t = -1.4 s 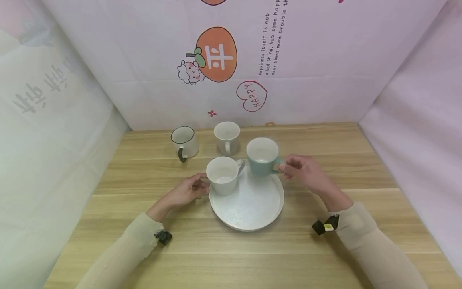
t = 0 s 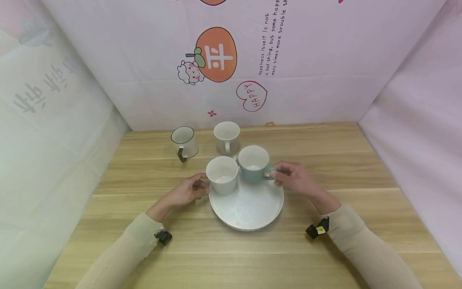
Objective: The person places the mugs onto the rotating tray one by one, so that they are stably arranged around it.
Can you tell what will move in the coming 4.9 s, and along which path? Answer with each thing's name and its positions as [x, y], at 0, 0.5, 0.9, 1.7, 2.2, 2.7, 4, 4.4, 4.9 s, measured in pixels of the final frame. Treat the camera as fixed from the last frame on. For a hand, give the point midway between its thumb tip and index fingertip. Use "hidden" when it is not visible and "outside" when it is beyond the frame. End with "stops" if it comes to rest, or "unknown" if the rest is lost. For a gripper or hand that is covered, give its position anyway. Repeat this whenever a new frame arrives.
left hand: [215, 185] [215, 185] [216, 185] [215, 185] [215, 185] [216, 185] [212, 182] [208, 180] [197, 172]
right hand: [275, 175] [273, 175] [273, 172] [275, 164] [277, 162] [276, 160] [283, 162] [284, 165] [284, 169]

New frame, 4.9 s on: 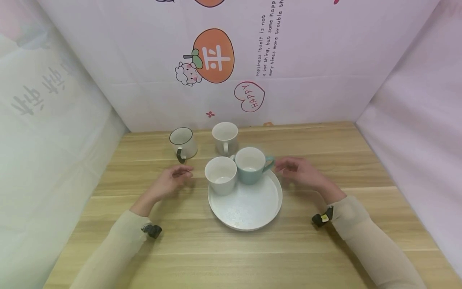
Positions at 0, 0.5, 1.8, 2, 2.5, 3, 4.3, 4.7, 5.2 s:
teal mug: [250, 165] [250, 165] [255, 167] [256, 167] [257, 168] stops
wide white mug: [221, 176] [221, 176] [224, 172] [224, 172] [226, 170] stops
left hand: [196, 172] [188, 166] [180, 157] [181, 157] [182, 156] stops
right hand: [282, 169] [280, 174] [281, 180] [279, 178] [280, 180] stops

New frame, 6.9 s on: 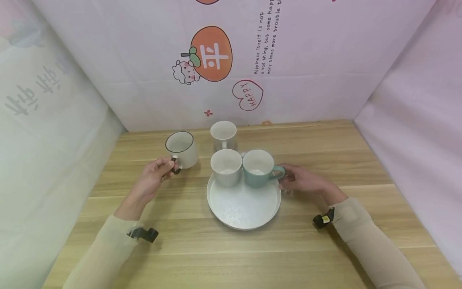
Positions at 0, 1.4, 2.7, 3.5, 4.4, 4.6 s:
white mug with black rim and handle: [181, 150] [188, 160] [201, 176] [222, 187] [242, 193] [247, 194]
left hand: [180, 164] [181, 179] [188, 198] [207, 208] [228, 211] [233, 212]

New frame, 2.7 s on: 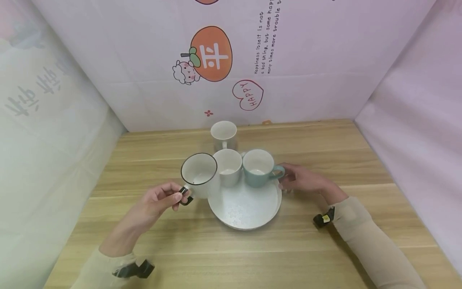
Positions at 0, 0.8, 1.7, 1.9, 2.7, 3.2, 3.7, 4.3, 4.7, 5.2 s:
white mug with black rim and handle: [201, 176] [222, 188] [242, 193] [247, 194] [259, 200] [262, 200] [263, 199] stops
left hand: [188, 198] [208, 208] [228, 211] [233, 212] [245, 217] [249, 216] [251, 216] [247, 217] [248, 218] [256, 222]

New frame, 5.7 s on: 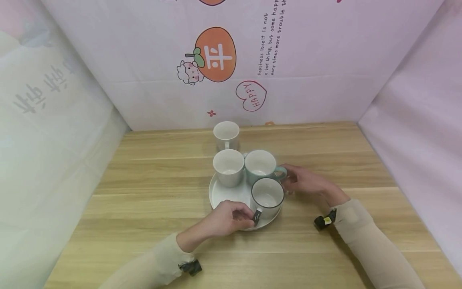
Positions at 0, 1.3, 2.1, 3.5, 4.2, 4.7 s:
left hand: [258, 223] [236, 205] [218, 194] [204, 163] [213, 155] [217, 150]

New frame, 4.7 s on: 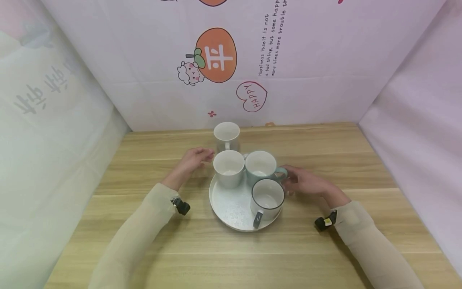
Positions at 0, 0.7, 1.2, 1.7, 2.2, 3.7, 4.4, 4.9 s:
left hand: [217, 151] [224, 147] [229, 146] [231, 147] [230, 147] [215, 146] [218, 147] [219, 148]

